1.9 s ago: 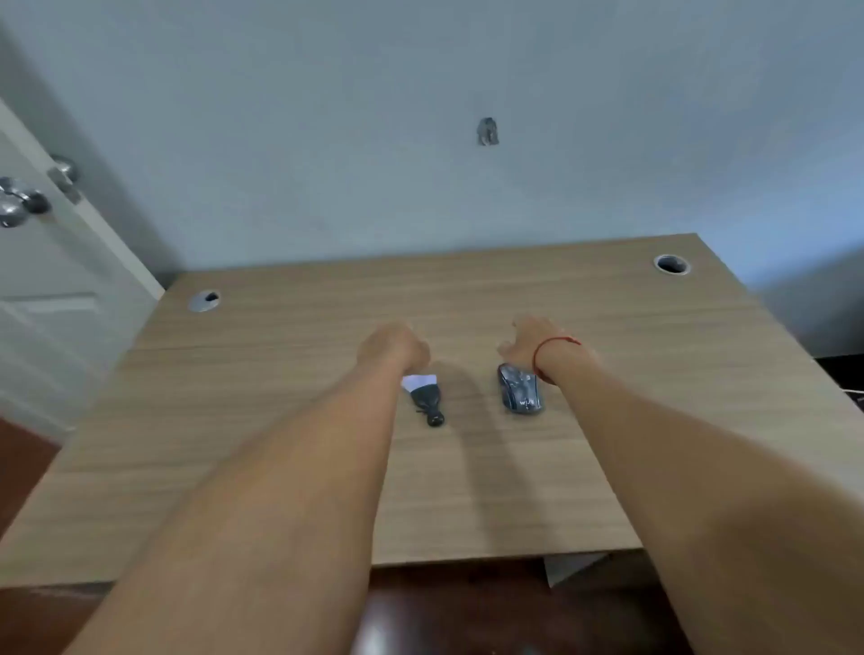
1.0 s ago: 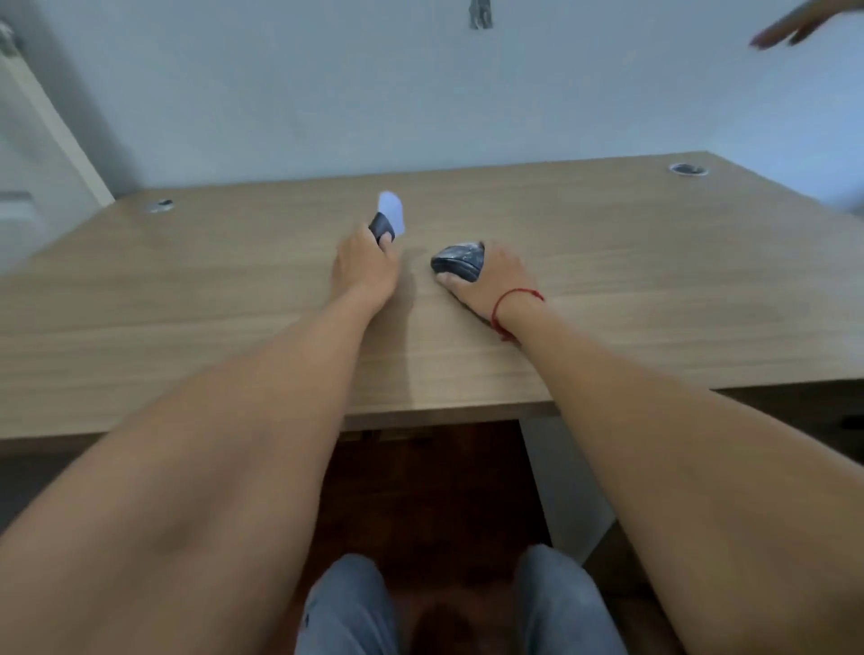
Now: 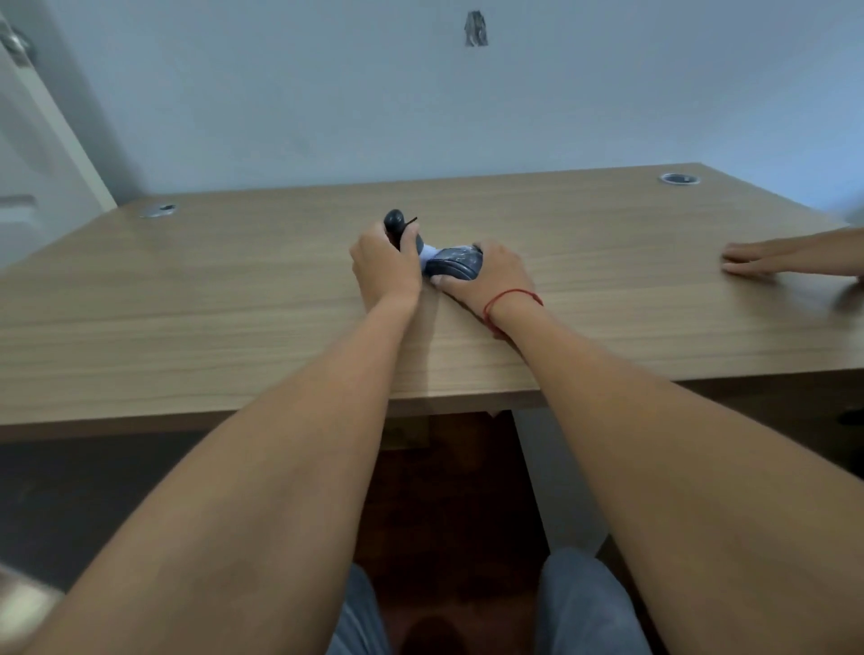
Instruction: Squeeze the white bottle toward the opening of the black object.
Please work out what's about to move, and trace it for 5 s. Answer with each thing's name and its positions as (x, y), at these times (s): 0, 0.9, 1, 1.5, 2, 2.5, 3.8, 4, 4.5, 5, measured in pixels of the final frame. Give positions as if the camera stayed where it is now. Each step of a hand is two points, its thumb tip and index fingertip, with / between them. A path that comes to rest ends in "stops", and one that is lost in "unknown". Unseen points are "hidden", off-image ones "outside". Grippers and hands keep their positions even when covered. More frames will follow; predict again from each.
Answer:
black-handled brush with white bristles: (409, 239) (413, 232) (426, 230) (425, 237) (406, 248) (423, 235) (432, 224) (404, 242) (410, 227) (414, 227)
left hand: (411, 216)/(398, 238) (411, 210)/(401, 230) (426, 209)/(415, 232) (423, 219)/(412, 238) (409, 226)/(398, 251) (424, 217)/(411, 240) (430, 211)/(416, 227) (404, 221)/(388, 233) (405, 212)/(395, 227) (407, 215)/(403, 231)
right hand: (432, 279)/(461, 265) (436, 279)/(461, 266) (433, 280)/(462, 268) (435, 282)/(466, 260) (433, 283)/(463, 262) (438, 282)/(459, 272) (435, 283)/(454, 276) (439, 283)/(450, 272) (423, 288)/(446, 264) (445, 281)/(460, 242)

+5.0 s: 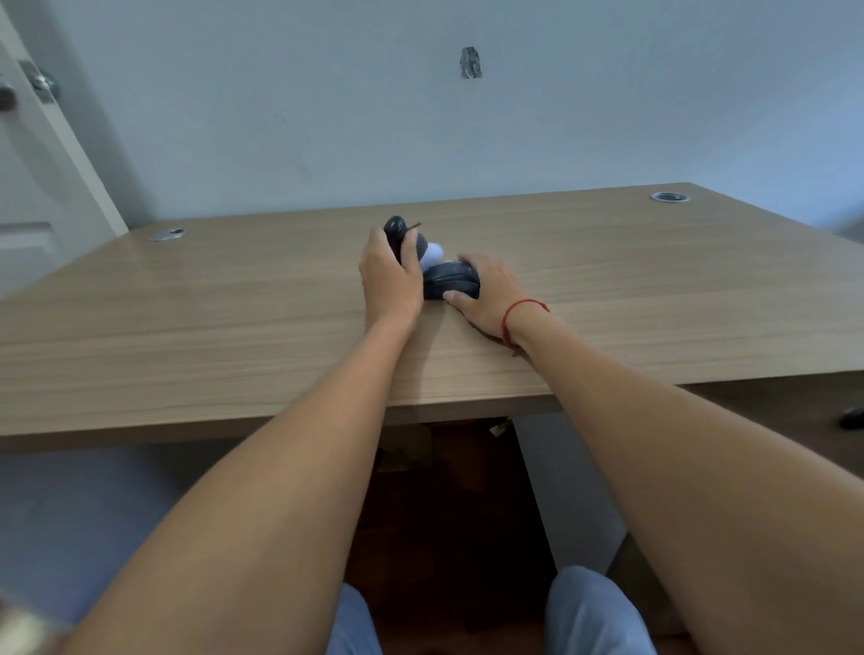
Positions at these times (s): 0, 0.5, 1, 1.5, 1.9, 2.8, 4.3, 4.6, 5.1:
black-handled brush with white bristles: (413, 242) (399, 254) (405, 250) (429, 244) (436, 245) (427, 255) (433, 242) (424, 239) (421, 250)
left hand: (407, 232)/(403, 246) (396, 240)/(390, 251) (398, 231)/(393, 246) (423, 231)/(414, 248) (431, 233)/(420, 248) (431, 243)/(420, 245) (430, 230)/(421, 244) (421, 228)/(412, 244) (420, 240)/(406, 252)
right hand: (444, 294)/(458, 258) (447, 297)/(458, 269) (437, 310)/(482, 266) (431, 295)/(474, 279) (435, 300)/(467, 280) (431, 299)/(466, 264) (440, 302)/(452, 274) (439, 305)/(453, 287) (439, 293)/(458, 299)

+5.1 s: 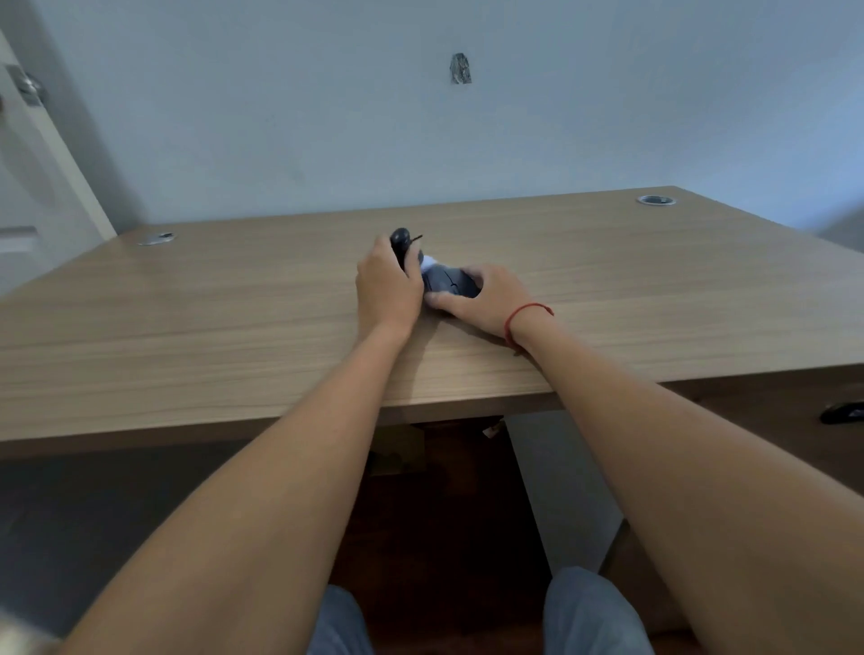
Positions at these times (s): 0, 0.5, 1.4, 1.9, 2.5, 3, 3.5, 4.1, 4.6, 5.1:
black-handled brush with white bristles: (412, 253) (417, 263) (429, 272) (422, 264) (431, 248) (421, 253) (415, 245) (403, 258) (425, 250) (425, 256)
dark gray computer mouse: (452, 282) (459, 281) (466, 275) (465, 280) (460, 283) (459, 282) (454, 287) (452, 288) (469, 278) (467, 279)
left hand: (411, 242)/(397, 254) (421, 243)/(409, 271) (430, 251)/(417, 276) (430, 247)/(412, 269) (428, 230)/(415, 254) (419, 235)/(404, 249) (409, 224)/(400, 248) (400, 237)/(389, 255) (423, 228)/(414, 252) (423, 236)/(411, 260)
right hand: (430, 295)/(449, 301) (448, 269)/(466, 289) (460, 264)/(477, 281) (455, 272)/(464, 280) (441, 301)/(462, 278) (439, 303)/(457, 283) (451, 297)/(455, 270) (458, 256)/(489, 258) (437, 280)/(475, 277) (430, 288)/(457, 265)

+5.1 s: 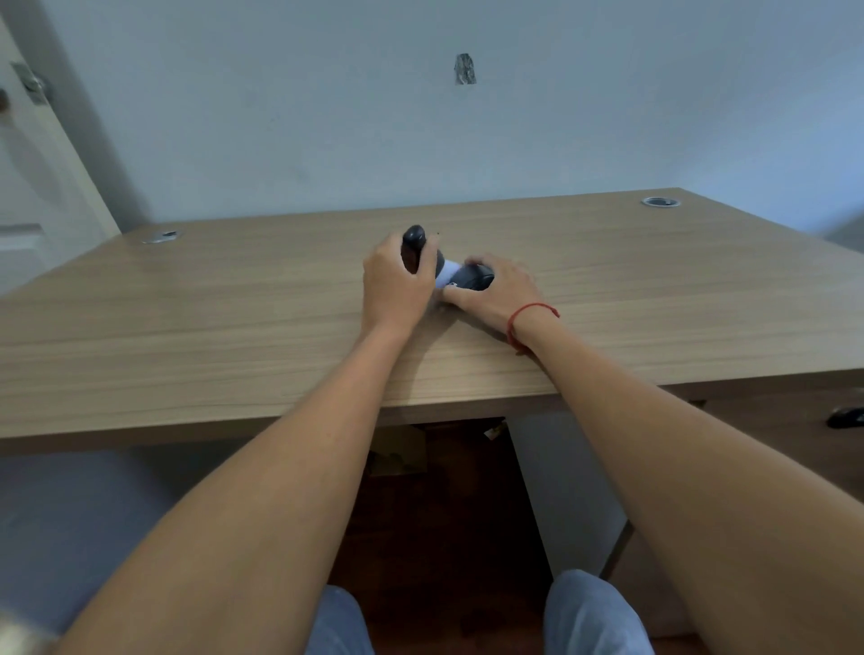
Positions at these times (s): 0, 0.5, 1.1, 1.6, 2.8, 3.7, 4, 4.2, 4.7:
black-handled brush with white bristles: (429, 257) (432, 258) (428, 251) (430, 244) (434, 247) (431, 248) (415, 265) (411, 266) (421, 251)
left hand: (427, 236)/(414, 260) (435, 241)/(420, 261) (429, 230)/(415, 255) (428, 224)/(420, 246) (448, 230)/(435, 236) (438, 227)/(421, 231) (403, 232)/(403, 257) (410, 235)/(402, 263) (417, 224)/(407, 256)
right hand: (434, 288)/(460, 265) (434, 293)/(458, 281) (427, 298)/(484, 248) (431, 307)/(464, 255) (431, 306)/(480, 241) (424, 301)/(445, 279) (429, 302)/(452, 299) (430, 303)/(458, 301) (429, 304)/(449, 295)

